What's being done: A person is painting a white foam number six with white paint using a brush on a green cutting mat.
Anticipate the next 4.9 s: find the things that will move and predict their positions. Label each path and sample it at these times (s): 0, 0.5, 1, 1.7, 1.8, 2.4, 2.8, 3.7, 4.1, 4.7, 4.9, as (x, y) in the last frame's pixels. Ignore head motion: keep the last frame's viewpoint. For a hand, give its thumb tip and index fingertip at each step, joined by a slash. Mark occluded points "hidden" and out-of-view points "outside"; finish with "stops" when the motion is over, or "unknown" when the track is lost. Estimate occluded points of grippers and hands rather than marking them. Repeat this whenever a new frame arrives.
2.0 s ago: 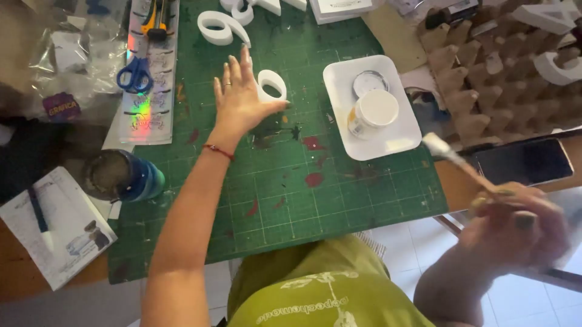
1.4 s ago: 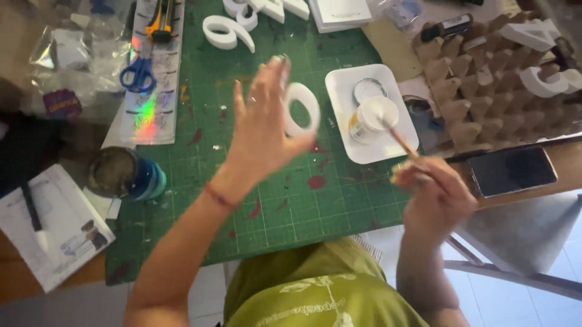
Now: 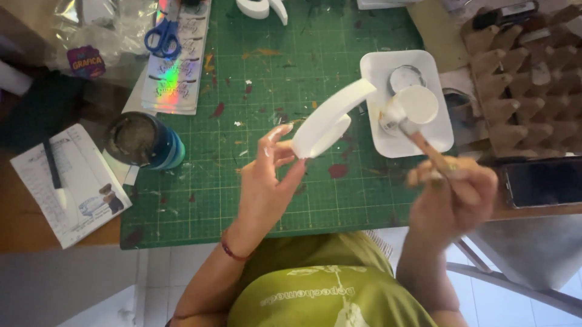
white foam number six: (327, 120) (323, 132) (326, 134) (318, 147) (322, 146) (320, 150) (320, 158) (312, 174) (310, 172) (312, 173) (305, 167)
wooden-handled paintbrush: (427, 150) (356, 176) (354, 175) (347, 179) (347, 176) (351, 177) (354, 180) (339, 197) (340, 195) (332, 193) (376, 177)
left hand: (303, 164)/(284, 129) (300, 161)/(300, 136) (298, 160)/(300, 135) (302, 160)/(304, 135) (307, 163)/(309, 138) (308, 163)/(311, 138) (305, 161)/(307, 142) (298, 155)/(304, 144) (299, 153)/(300, 142) (302, 154)/(302, 144) (287, 149)/(291, 140)
right hand: (428, 165)/(457, 172) (369, 199)/(372, 197) (361, 188)/(362, 190) (357, 192)/(358, 193) (356, 184)/(354, 186) (360, 182)/(358, 185) (364, 188)/(360, 186) (362, 207)/(349, 209) (365, 209)/(349, 214) (343, 207)/(335, 207) (399, 191)/(382, 185)

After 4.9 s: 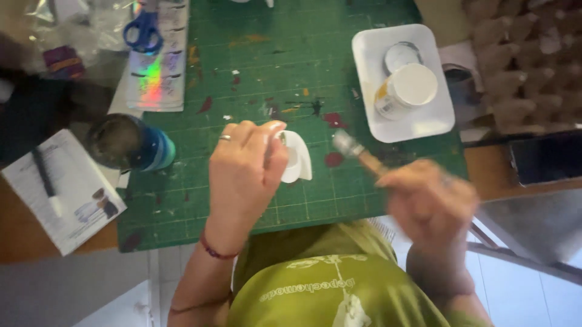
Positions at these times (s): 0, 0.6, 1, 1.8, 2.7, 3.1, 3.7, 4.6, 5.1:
white foam number six: (296, 157) (299, 148) (304, 146) (309, 140) (300, 159) (299, 164) (299, 164) (300, 166) (302, 169)
wooden-handled paintbrush: (371, 163) (438, 88) (452, 90) (470, 93) (386, 156) (322, 169) (321, 169) (322, 168) (316, 171)
left hand: (276, 139)/(280, 129) (279, 141)/(288, 122) (288, 147)/(288, 116) (284, 146)/(284, 112) (285, 139)/(288, 121) (290, 141)/(292, 126) stops
right hand: (395, 176)/(377, 172) (440, 79)/(437, 85) (466, 75)/(451, 85) (519, 84)/(482, 105) (403, 173)/(416, 193) (337, 180)/(329, 183) (334, 182)/(327, 188) (340, 183)/(329, 189) (332, 181)/(321, 188)

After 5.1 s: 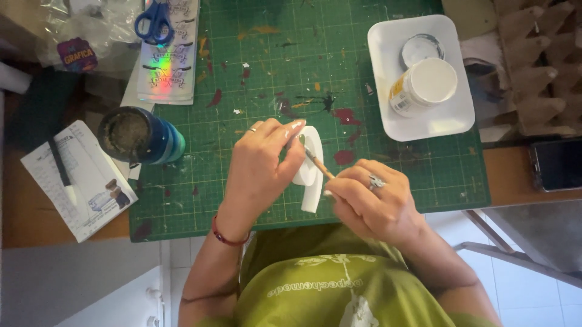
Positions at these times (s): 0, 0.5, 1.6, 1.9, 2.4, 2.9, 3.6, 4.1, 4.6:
white foam number six: (311, 168) (310, 170) (282, 184) (278, 197) (264, 195) (270, 164) (291, 150) (297, 153) (286, 153)
wooden-handled paintbrush: (326, 172) (332, 166) (430, 102) (459, 83) stops
blue mate cup with metal straw: (141, 136) (141, 136) (141, 136) (141, 136) (121, 131) (317, 215) (358, 255) (365, 275) (362, 276)
left hand: (296, 139)/(303, 126) (295, 140)/(302, 128) (257, 151)/(282, 145) (263, 162)/(287, 161) (243, 166)/(268, 162) (241, 145)/(260, 131) (255, 141)/(268, 114) (262, 144)/(274, 117) (251, 145)/(263, 119)
right hand: (342, 182)/(330, 189) (348, 181)/(337, 184) (388, 120)/(399, 83) (200, 145)/(143, 65) (158, 160)/(79, 74) (309, 248)/(322, 171) (352, 307)/(374, 237) (389, 295)/(384, 271) (379, 304)/(380, 283)

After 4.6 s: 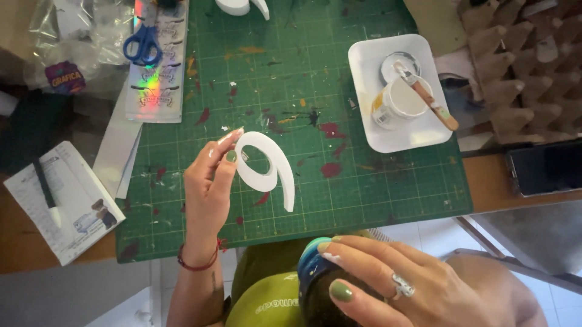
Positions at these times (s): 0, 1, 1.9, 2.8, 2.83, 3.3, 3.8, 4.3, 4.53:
white foam number six: (264, 166) (226, 171) (294, 178) (295, 179) (294, 180) (291, 190) (290, 194) stops
wooden-handled paintbrush: (426, 96) (426, 96) (426, 96) (420, 93) (421, 93) (373, 173) (318, 185) stops
blue mate cup with metal straw: (329, 283) (338, 261) (288, 63) (289, 69) stops
left hand: (229, 159)/(240, 134) (185, 171)/(195, 140) (264, 165)/(270, 142) (271, 156)/(278, 149) (272, 155)/(278, 149) (278, 158)/(283, 156) (289, 160)/(287, 155) stops
right hand: (348, 310)/(342, 289) (337, 301)/(352, 227) (283, 84)/outside (434, 114)/(444, 83) (437, 114)/(447, 86) (403, 181)/(403, 184) (332, 188)/(324, 190) (335, 193)/(327, 193) (328, 191)/(320, 191)

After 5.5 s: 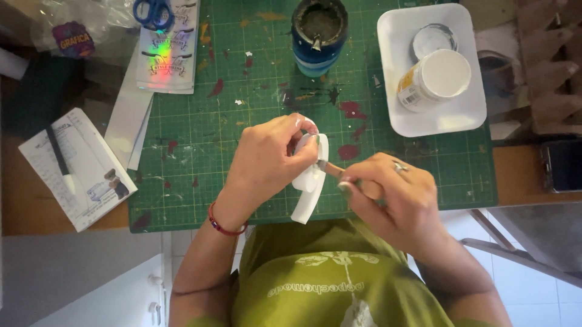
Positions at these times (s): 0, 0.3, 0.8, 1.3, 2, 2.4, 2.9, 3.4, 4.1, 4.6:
white foam number six: (311, 176) (310, 174) (318, 179) (318, 179) (320, 167) (322, 119) (326, 109) (324, 103) (324, 101) (320, 100)
wooden-handled paintbrush: (340, 173) (369, 173) (343, 174) (342, 173) (374, 180) (408, 196) (342, 164) (332, 160) (342, 156) (343, 153)
left hand: (314, 141)/(312, 136) (301, 139)/(307, 138) (310, 141)/(313, 135) (310, 143)/(313, 137) (299, 137)/(309, 136) (284, 135)/(288, 107) (293, 138)/(283, 112) (294, 138)/(283, 113) (289, 140)/(274, 118) (289, 140)/(272, 120)
right hand: (349, 178)/(342, 180) (382, 182)/(381, 185) (356, 183)/(345, 183) (350, 186)/(344, 189) (389, 203)/(394, 200) (444, 239)/(449, 228) (344, 189)/(347, 183) (336, 178)/(334, 176) (345, 176)/(348, 174) (349, 166)/(347, 167)

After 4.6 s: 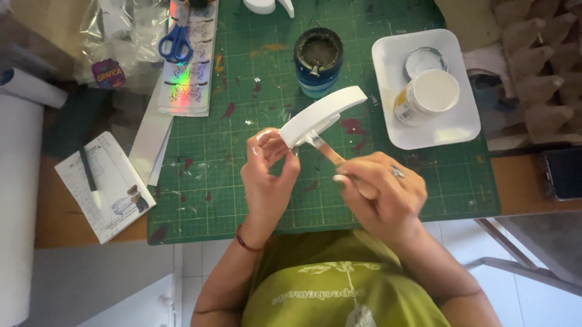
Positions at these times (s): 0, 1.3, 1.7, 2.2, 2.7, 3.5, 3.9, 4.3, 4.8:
white foam number six: (318, 116) (313, 120) (304, 119) (305, 124) (321, 141) (318, 140) (311, 137) (320, 142) (319, 142)
wooden-handled paintbrush: (337, 161) (346, 156) (348, 164) (353, 160) (351, 157) (382, 144) (389, 138) (348, 152) (326, 167)
left hand: (292, 153)/(276, 135) (290, 156)/(274, 137) (286, 152)/(270, 131) (287, 155)/(272, 131) (295, 159)/(287, 135) (289, 155)/(284, 134) (280, 154)/(276, 135) (291, 153)/(289, 133) (289, 152)/(288, 132)
right hand: (343, 172)/(341, 173) (353, 170)/(351, 167) (355, 180)/(357, 180) (360, 177)/(360, 176) (376, 167)/(373, 167) (407, 146)/(405, 149) (415, 141)/(414, 142) (366, 163)/(360, 164) (346, 186)/(327, 189)

